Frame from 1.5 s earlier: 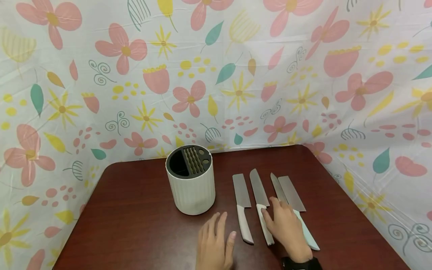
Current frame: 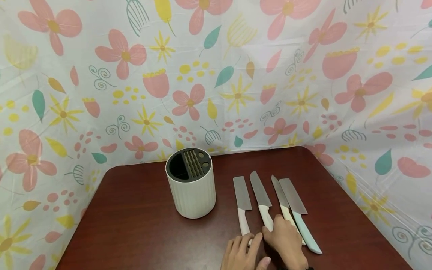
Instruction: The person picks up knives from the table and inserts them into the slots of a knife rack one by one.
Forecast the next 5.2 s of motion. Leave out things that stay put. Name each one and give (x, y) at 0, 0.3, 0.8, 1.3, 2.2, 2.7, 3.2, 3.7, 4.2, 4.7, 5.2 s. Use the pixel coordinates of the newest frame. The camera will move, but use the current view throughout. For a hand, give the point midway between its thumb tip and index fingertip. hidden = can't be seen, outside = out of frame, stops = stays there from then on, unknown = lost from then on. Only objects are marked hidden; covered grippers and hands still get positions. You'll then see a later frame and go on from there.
white-handled santoku knife: (263, 205) (265, 202) (267, 194) (267, 187) (270, 177) (263, 171) (249, 178) (239, 188) (238, 194) (237, 199) (229, 198)
left hand: (273, 244) (272, 243) (266, 234) (256, 225) (245, 209) (247, 200) (244, 192) (243, 194) (241, 197) (240, 203) (232, 204)
right hand: (276, 230) (279, 223) (282, 204) (279, 192) (273, 176) (267, 174) (252, 179) (240, 189) (242, 196) (240, 205) (232, 207)

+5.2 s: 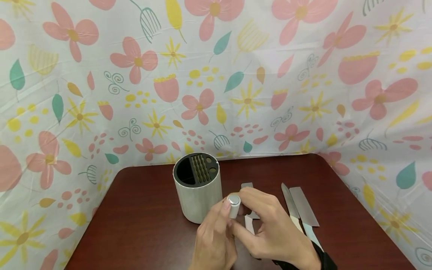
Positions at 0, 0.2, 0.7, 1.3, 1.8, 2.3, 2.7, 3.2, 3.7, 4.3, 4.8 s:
white-handled santoku knife: (233, 207) (229, 204) (217, 209) (207, 203) (192, 193) (174, 177) (172, 166) (178, 148) (181, 142) (184, 142) (186, 142)
left hand: (235, 214) (233, 211) (226, 215) (215, 209) (200, 198) (180, 180) (176, 166) (185, 145) (185, 131) (190, 129) (192, 128)
right hand: (235, 217) (233, 208) (232, 160) (214, 154) (215, 157) stops

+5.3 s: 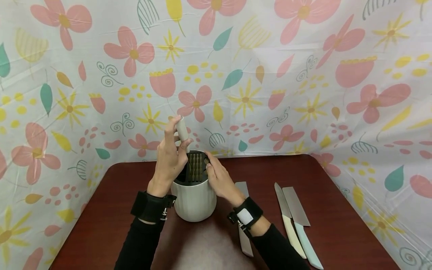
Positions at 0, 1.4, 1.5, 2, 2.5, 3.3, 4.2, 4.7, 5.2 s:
white-handled santoku knife: (185, 143) (190, 151) (190, 151) (191, 153) (190, 154) (193, 153) (193, 158) stops
left hand: (192, 129) (199, 137) (198, 136) (200, 140) (199, 144) (198, 142) (197, 153) (218, 172) (231, 189)
right hand: (213, 157) (213, 158) (214, 157) (214, 158) (214, 157) (213, 155) (224, 157) (240, 169) (251, 183)

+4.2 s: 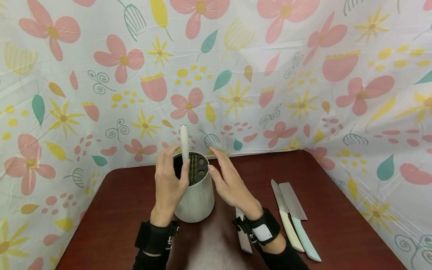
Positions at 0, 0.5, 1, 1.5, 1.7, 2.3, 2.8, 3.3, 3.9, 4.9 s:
left hand: (190, 154) (210, 171) (223, 187) (227, 203) (228, 209) (239, 227) (246, 236) (252, 242) (267, 252) (286, 269)
right hand: (216, 156) (231, 167) (242, 180) (239, 193) (241, 198) (245, 213) (254, 210) (274, 200) (301, 202) (297, 226)

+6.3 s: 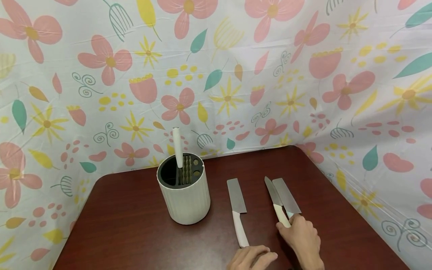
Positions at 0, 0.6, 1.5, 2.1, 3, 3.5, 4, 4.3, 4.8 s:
cream-handled pointed knife: (278, 205) (284, 205) (282, 195) (289, 191) (268, 181) (257, 183) (242, 189) (230, 195) (222, 204)
left hand: (287, 263) (285, 261) (274, 251) (264, 238) (249, 221) (243, 217) (237, 215) (232, 213) (228, 215)
right hand: (291, 227) (295, 213) (297, 194) (294, 185) (271, 177) (259, 179) (241, 187) (232, 193) (223, 203)

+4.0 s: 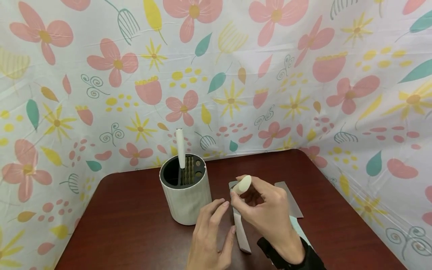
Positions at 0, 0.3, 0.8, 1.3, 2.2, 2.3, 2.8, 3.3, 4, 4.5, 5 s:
cream-handled pointed knife: (240, 187) (229, 193) (221, 201) (216, 206) (210, 213) (210, 214) (208, 212) (204, 210) (198, 206) (176, 202) (164, 192)
left hand: (237, 215) (232, 213) (227, 215) (227, 218) (218, 223) (218, 223) (213, 221) (212, 218) (206, 214) (186, 208) (167, 198)
right hand: (241, 188) (232, 193) (223, 203) (219, 215) (216, 224) (216, 224) (213, 225) (214, 205) (212, 176) (207, 170) (203, 167)

